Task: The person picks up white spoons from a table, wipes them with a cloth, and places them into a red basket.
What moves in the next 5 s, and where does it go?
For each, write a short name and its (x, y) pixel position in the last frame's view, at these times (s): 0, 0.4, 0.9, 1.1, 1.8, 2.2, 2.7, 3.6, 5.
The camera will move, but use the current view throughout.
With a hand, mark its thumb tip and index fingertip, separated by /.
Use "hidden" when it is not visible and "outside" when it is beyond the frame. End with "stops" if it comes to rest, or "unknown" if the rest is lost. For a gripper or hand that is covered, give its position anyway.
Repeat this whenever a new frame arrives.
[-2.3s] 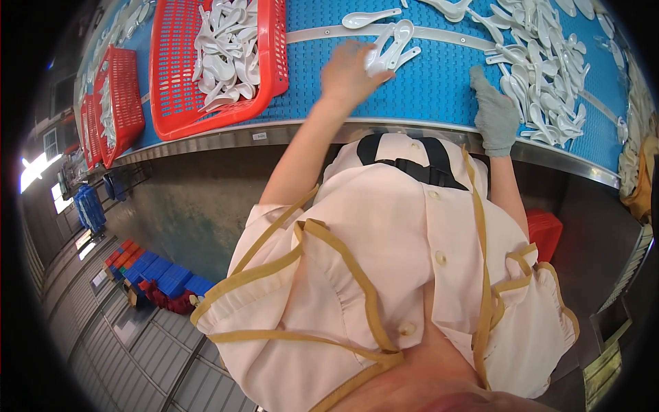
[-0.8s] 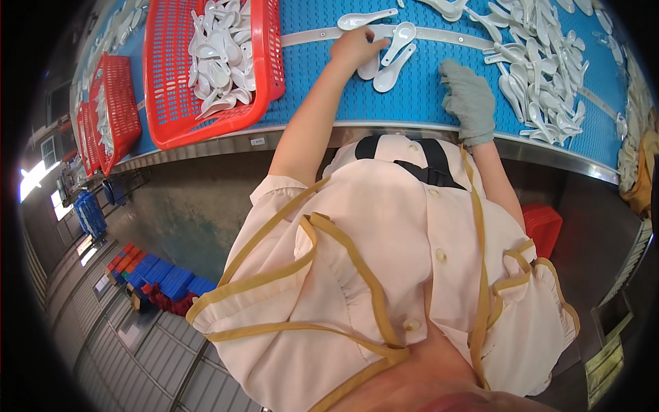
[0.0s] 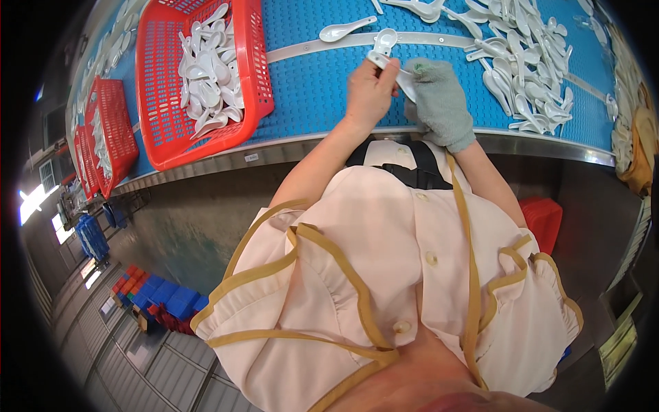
green wiping cloth: (416, 88) (422, 92) (420, 98) (416, 107) (402, 78) (390, 21) (385, 21) (409, 13) outside
white spoon: (395, 73) (362, 73) (375, 109) (385, 103) (358, 95) hidden hidden hidden hidden
white spoon: (376, 76) (376, 76) (412, 77) (405, 69) (360, 70) hidden hidden hidden hidden
white spoon: (343, 30) (343, 30) (343, 30) (343, 30) (343, 30) (365, 26) hidden hidden hidden
bunch of white spoons: hidden hidden hidden hidden hidden (366, 29) (362, 55) (370, 82) (362, 77)
white spoon: (414, 8) (414, 8) (414, 8) (414, 8) (414, 8) (414, 8) (414, 8) (398, 19) hidden
left hand: (399, 63)/(398, 70) (346, 52)/(352, 57) (402, 89)/(392, 97) (407, 76)/(402, 84) (359, 60)/(367, 69) (369, 38)/(359, 30) (368, 27)/(362, 36) (380, 77)/(370, 69) (358, 56)/(368, 58)
right hand: (416, 88)/(414, 73) (424, 101)/(423, 83) (414, 99)/(415, 90) (406, 95)/(404, 84) (407, 74)/(398, 67) (388, 45)/(386, 40) (389, 44)/(383, 40) (413, 34)/(407, 28) outside

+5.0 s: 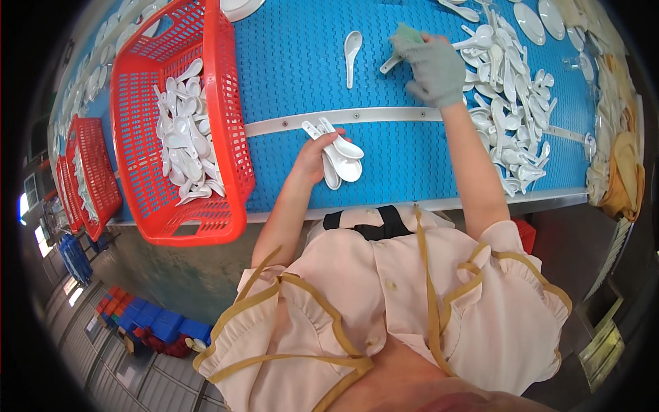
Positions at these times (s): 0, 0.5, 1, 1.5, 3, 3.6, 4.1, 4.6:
green wiping cloth: (406, 40) (375, 85) (380, 158) (454, 171) (480, 193) (510, 241) (512, 225) (527, 212)
bunch of white spoons: (339, 153) (339, 154) (358, 178) (220, 170) hidden hidden hidden hidden
white spoon: (352, 54) (352, 54) (352, 54) (352, 54) (454, 157) (352, 164) (352, 175) (352, 175)
white spoon: (392, 62) (345, 148) hidden hidden hidden hidden hidden hidden
white spoon: hidden hidden hidden hidden (449, 86) (449, 86) (444, 80) (426, 89)
left hand: (335, 133)/(345, 131) (339, 142)/(336, 123) (359, 163)/(359, 147) (194, 172)/(191, 157) (442, 179)/(435, 184) (338, 175)/(330, 172) (456, 96)/(446, 79) (438, 78)/(430, 78)
right hand: (403, 63)/(409, 49) (379, 114)/(382, 110) (386, 163)/(374, 151) (456, 170)/(449, 168) (500, 192)/(491, 176) (514, 240)/(524, 232) (509, 225)/(526, 214) (538, 206)/(538, 197)

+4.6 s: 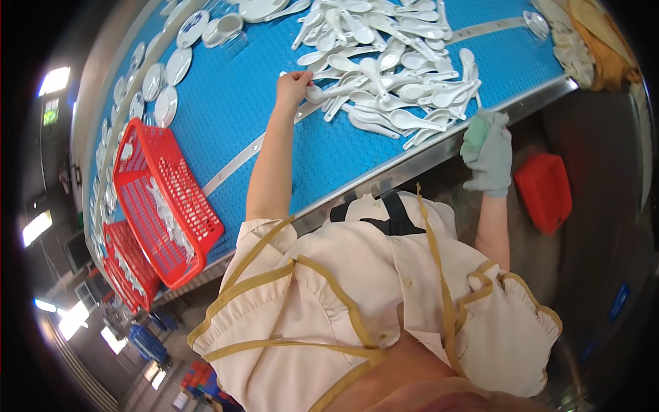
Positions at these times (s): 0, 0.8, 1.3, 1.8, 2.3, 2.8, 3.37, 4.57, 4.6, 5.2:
green wiping cloth: (475, 138) (388, 62) (421, 71) (406, 144) (375, 165) (365, 171) (349, 169) (404, 19) (394, 17) (296, 139)
white spoon: (308, 91) (310, 136) (278, 137) (269, 152) (248, 204) (266, 225) (276, 193) hidden hidden hidden
stained white spoon: hidden (334, 138) (313, 142) (313, 142) (313, 142) (313, 142) (313, 142) hidden hidden hidden
white spoon: hidden (368, 125) (368, 125) (368, 125) (349, 140) (340, 146) (324, 161) hidden hidden hidden
pile of white spoons: (389, 66) (389, 66) (389, 66) (389, 66) (389, 66) (389, 66) (389, 66) (390, 66) (388, 68) (379, 80)
white spoon: hidden (289, 83) (289, 83) (289, 83) (289, 83) (289, 83) (289, 83) (289, 83) (289, 83) (262, 116)
left hand: (311, 75)/(310, 78) (293, 133)/(294, 135) (259, 137)/(260, 139) (237, 157)/(243, 158) (222, 177)/(234, 180) (275, 196)/(271, 196) (277, 152)/(282, 152) (279, 160)/(279, 166) (275, 164)/(276, 171) (276, 168)/(279, 173)
right hand: (482, 123)/(479, 113) (388, 56)/(392, 56) (425, 75)/(420, 64) (408, 154)/(397, 121) (384, 175)/(364, 147) (363, 165)/(361, 152) (350, 169)/(351, 160) (407, 12)/(403, 6) (393, 7)/(392, 0) (292, 131)/(284, 129)

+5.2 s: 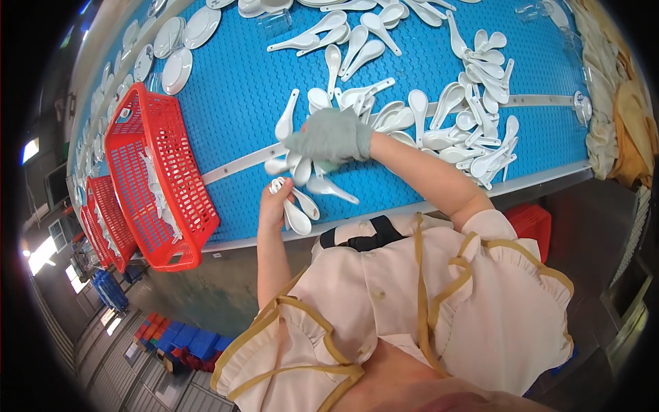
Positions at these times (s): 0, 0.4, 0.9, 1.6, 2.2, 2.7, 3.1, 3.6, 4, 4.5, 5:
green wiping cloth: (321, 160) (412, 125) (322, 71) (361, 151) (321, 195) (311, 116) (300, 77) (334, 56) (337, 54) (326, 77) (505, 242)
bunch of white spoons: (297, 208) (287, 211) (263, 215) (253, 221) (248, 223) (250, 223) (248, 226) (249, 224) (250, 220) (243, 213) (247, 201)
pile of white spoons: (422, 118) (414, 125) (410, 127) (450, 130) stops
white spoon: (286, 117) (254, 102) stops
white spoon: (329, 190) (336, 212) stops
left hand: (289, 179)/(291, 183) (273, 180)/(277, 185) (235, 193)/(246, 196) (228, 198)/(238, 201) (224, 199)/(233, 204) (225, 198)/(234, 203) (224, 201)/(233, 206) (226, 201)/(233, 206) (227, 195)/(234, 201) (223, 189)/(229, 192) (227, 171)/(234, 174)
right hand: (319, 151)/(310, 144) (414, 133)/(396, 104) (324, 80)/(331, 76) (363, 146)/(371, 145) (324, 195)/(319, 193) (301, 154)/(302, 132) (288, 105)/(294, 81) (328, 80)/(332, 71) (318, 73)/(323, 71) (316, 99)/(321, 87) (508, 236)/(508, 231)

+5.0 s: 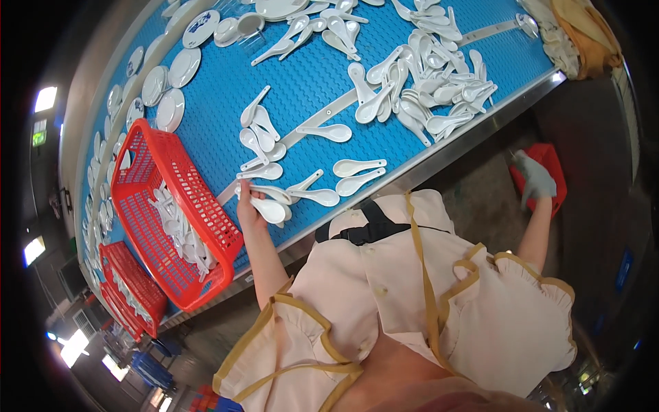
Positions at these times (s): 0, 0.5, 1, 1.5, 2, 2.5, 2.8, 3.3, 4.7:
green wiping cloth: (522, 167) (414, 73) (323, 46) (317, 43) (302, 72) (516, 152) (534, 167) (522, 141) (334, 67)
bunch of white spoons: (269, 203) (271, 224) (280, 240) (275, 217) (271, 221) (276, 211) (270, 203) (263, 220) (273, 234)
left hand: (243, 177)/(250, 180) (239, 205)/(249, 209) (248, 226)/(258, 229) (246, 198)/(255, 203) (239, 199)/(250, 203) (249, 183)/(256, 187) (243, 173)/(252, 178) (229, 197)/(239, 199) (239, 222)/(248, 225)
right hand: (522, 159)/(520, 157) (418, 99)/(414, 69) (318, 67)/(333, 43) (310, 46)/(309, 30) (315, 88)/(312, 82) (512, 144)/(508, 134) (539, 180)/(536, 180) (527, 143)/(522, 140) (328, 77)/(327, 70)

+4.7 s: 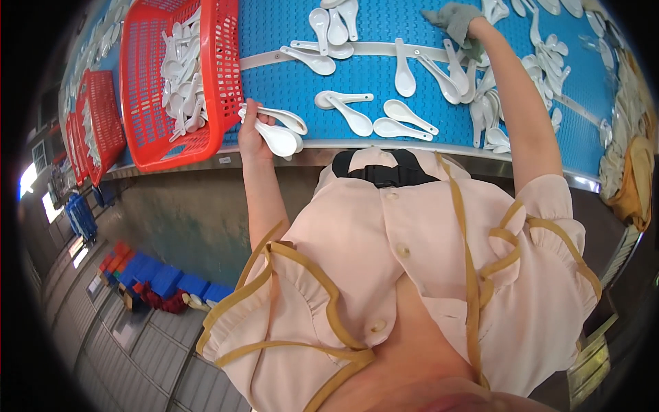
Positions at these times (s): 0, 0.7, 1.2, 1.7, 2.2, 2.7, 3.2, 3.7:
green wiping cloth: (445, 20) (515, 200) (530, 177) (477, 158) (472, 192) (417, 262) (371, 290) (386, 320)
bunch of white spoons: (278, 131) (297, 120) (294, 128) (280, 165) (294, 154) (330, 170) (428, 248) (459, 266)
left hand: (249, 100)/(257, 108) (277, 84)/(287, 93) (272, 92)/(277, 102) (248, 139)/(255, 147) (272, 120)/(275, 132) (335, 137)/(332, 140) (458, 244)/(449, 240) (476, 270)/(471, 265)
right hand: (433, 23)/(435, 16) (536, 201)/(531, 189) (543, 164)/(530, 153) (500, 146)/(489, 130) (490, 199)/(480, 193) (435, 264)/(425, 256) (383, 294)/(377, 287) (392, 328)/(393, 318)

